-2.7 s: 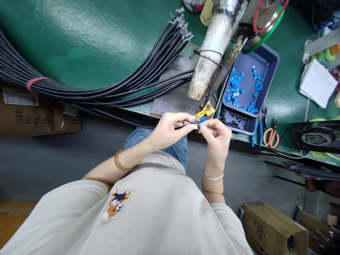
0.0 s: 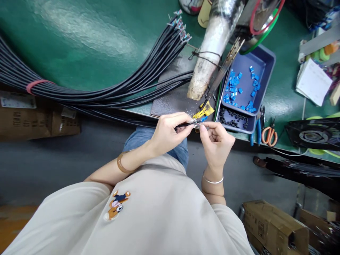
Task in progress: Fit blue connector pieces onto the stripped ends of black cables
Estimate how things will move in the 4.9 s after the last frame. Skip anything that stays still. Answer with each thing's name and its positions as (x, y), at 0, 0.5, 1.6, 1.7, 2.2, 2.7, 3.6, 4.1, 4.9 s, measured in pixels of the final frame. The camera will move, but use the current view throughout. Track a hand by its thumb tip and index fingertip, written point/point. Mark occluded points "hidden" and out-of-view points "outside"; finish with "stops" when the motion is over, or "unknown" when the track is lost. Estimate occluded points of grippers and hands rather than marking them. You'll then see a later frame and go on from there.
small blue connector: (203, 120) (203, 128) (203, 112) stops
left hand: (193, 127)/(191, 130) (196, 133)/(196, 134) (197, 114)/(196, 116) (197, 114)/(196, 116) (196, 116)/(196, 118) (194, 115)/(195, 119) (195, 116)/(196, 117) (197, 115)/(196, 119) (193, 117)/(191, 118)
right hand: (201, 126)/(200, 128) (198, 133)/(198, 135) (203, 122)/(204, 121) (203, 123)/(204, 122) stops

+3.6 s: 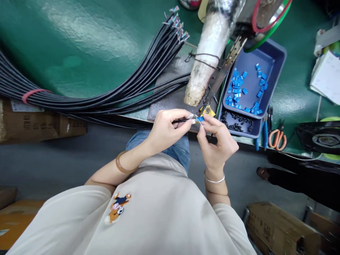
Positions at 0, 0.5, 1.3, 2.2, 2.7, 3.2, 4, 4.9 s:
black cable with stripped end: (112, 123) (112, 121) (109, 123) (114, 122) (111, 124) (109, 110) stops
black cable with stripped end: hidden hidden hidden hidden hidden hidden (97, 135) (109, 129)
small blue connector: (200, 120) (201, 119) (200, 119) (199, 118) (191, 151) hidden hidden hidden
thin silver solder wire: (201, 124) (202, 124) hidden hidden (233, 125) (243, 131) (219, 107) (212, 108)
left hand: (194, 122)/(194, 122) (195, 121)/(194, 125) (191, 124)/(189, 125) (192, 122)/(189, 125) (183, 153)/(182, 153) (172, 87)/(166, 86) (185, 158)/(183, 151) (193, 138)/(190, 141)
right hand: (200, 129)/(201, 129) (200, 128)/(201, 129) (200, 129)/(201, 131) (200, 128)/(200, 132) (246, 146)/(243, 146) (261, 199)/(235, 177) (219, 129)/(213, 122) (198, 133)/(197, 134)

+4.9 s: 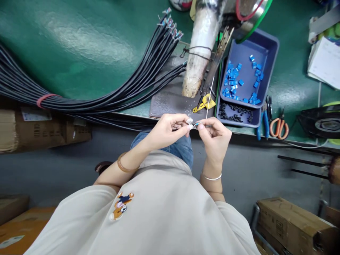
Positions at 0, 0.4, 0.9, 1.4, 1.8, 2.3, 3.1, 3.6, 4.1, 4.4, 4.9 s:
thin silver solder wire: (209, 99) (210, 92) (209, 104) (206, 108) (209, 107) (240, 80) (236, 80) (209, 100) (210, 102) (212, 107) (211, 102)
small black plastic wire holder: hidden hidden hidden hidden hidden hidden (247, 111) (198, 118) (197, 118) (198, 120) (195, 123)
left hand: (193, 129)/(191, 132) (195, 135)/(189, 135) (194, 127)/(193, 125) (195, 129)/(192, 128) (195, 130)/(192, 131) (198, 137)/(202, 137) (196, 123)/(192, 123) (197, 122)/(194, 123) (195, 125)/(192, 123) (191, 130)/(192, 121) (193, 128)/(190, 126)
right hand: (198, 124)/(197, 125) (193, 128)/(195, 131) (203, 125)/(201, 124) (198, 126)/(196, 125) (199, 128)/(196, 128) (230, 111)/(230, 112) (241, 104)/(239, 108) (203, 120)/(198, 116) (200, 122)/(198, 118) (200, 127)/(203, 117) (198, 124)/(196, 122)

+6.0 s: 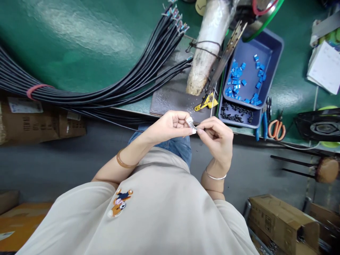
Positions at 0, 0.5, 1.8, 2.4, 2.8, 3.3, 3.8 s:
black cable with stripped end: (113, 123) (113, 123) (113, 121) (112, 122) (111, 122) (111, 118) (99, 122)
thin silver solder wire: (213, 103) (215, 111) (214, 103) (213, 103) (211, 105) (240, 108) (247, 66)
left hand: (200, 135)/(189, 131) (196, 145)/(189, 143) (195, 126)/(193, 126) (195, 132)/(190, 131) (193, 136)/(189, 135) (193, 151)/(190, 159) (183, 110)/(179, 109)
right hand: (197, 130)/(197, 131) (194, 138)/(196, 140) (208, 123)/(203, 119) (197, 127)/(196, 124) (197, 131)/(193, 131) (242, 135)/(246, 123) (237, 80)/(239, 84)

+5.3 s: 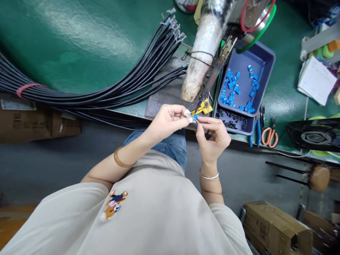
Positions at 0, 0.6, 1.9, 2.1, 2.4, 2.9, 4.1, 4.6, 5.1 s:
black cable with stripped end: (106, 122) (107, 120) (108, 118) (107, 118) (107, 118) (108, 118) (102, 119) (95, 121) (95, 121)
small blue connector: (195, 118) (197, 113) (196, 113) (197, 113) (197, 113) (196, 115) (196, 122) (193, 124) (196, 126)
left hand: (193, 121)/(188, 123) (192, 119)/(190, 119) (190, 118)/(189, 118) (192, 118)/(190, 119) (193, 117)/(188, 118) (191, 119)/(188, 119) (191, 123)/(189, 120) (186, 126)/(186, 129) (186, 130)/(189, 135)

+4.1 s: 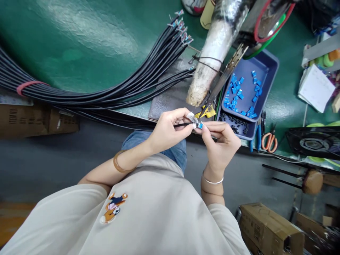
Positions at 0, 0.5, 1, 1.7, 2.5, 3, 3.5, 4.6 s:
black cable with stripped end: (106, 121) (99, 123) (99, 123) (98, 124) (104, 123) (111, 122) (115, 122) (110, 123)
small blue connector: (200, 126) (197, 129) (199, 130) (198, 133) (200, 125) (201, 120) (200, 121) (208, 149)
left hand: (195, 127)/(193, 125) (190, 130)/(190, 133) (190, 135)/(193, 139) (193, 133)/(191, 134) (193, 125)/(190, 128) (196, 120)/(194, 123) (194, 121)/(191, 125) (192, 142)/(195, 143)
right hand: (204, 127)/(205, 129) (199, 132)/(200, 133) (199, 133)/(199, 136) (202, 129)/(200, 137) (217, 133)/(220, 126) (202, 127)/(202, 126) (200, 127)/(201, 127) (244, 135)/(241, 138)

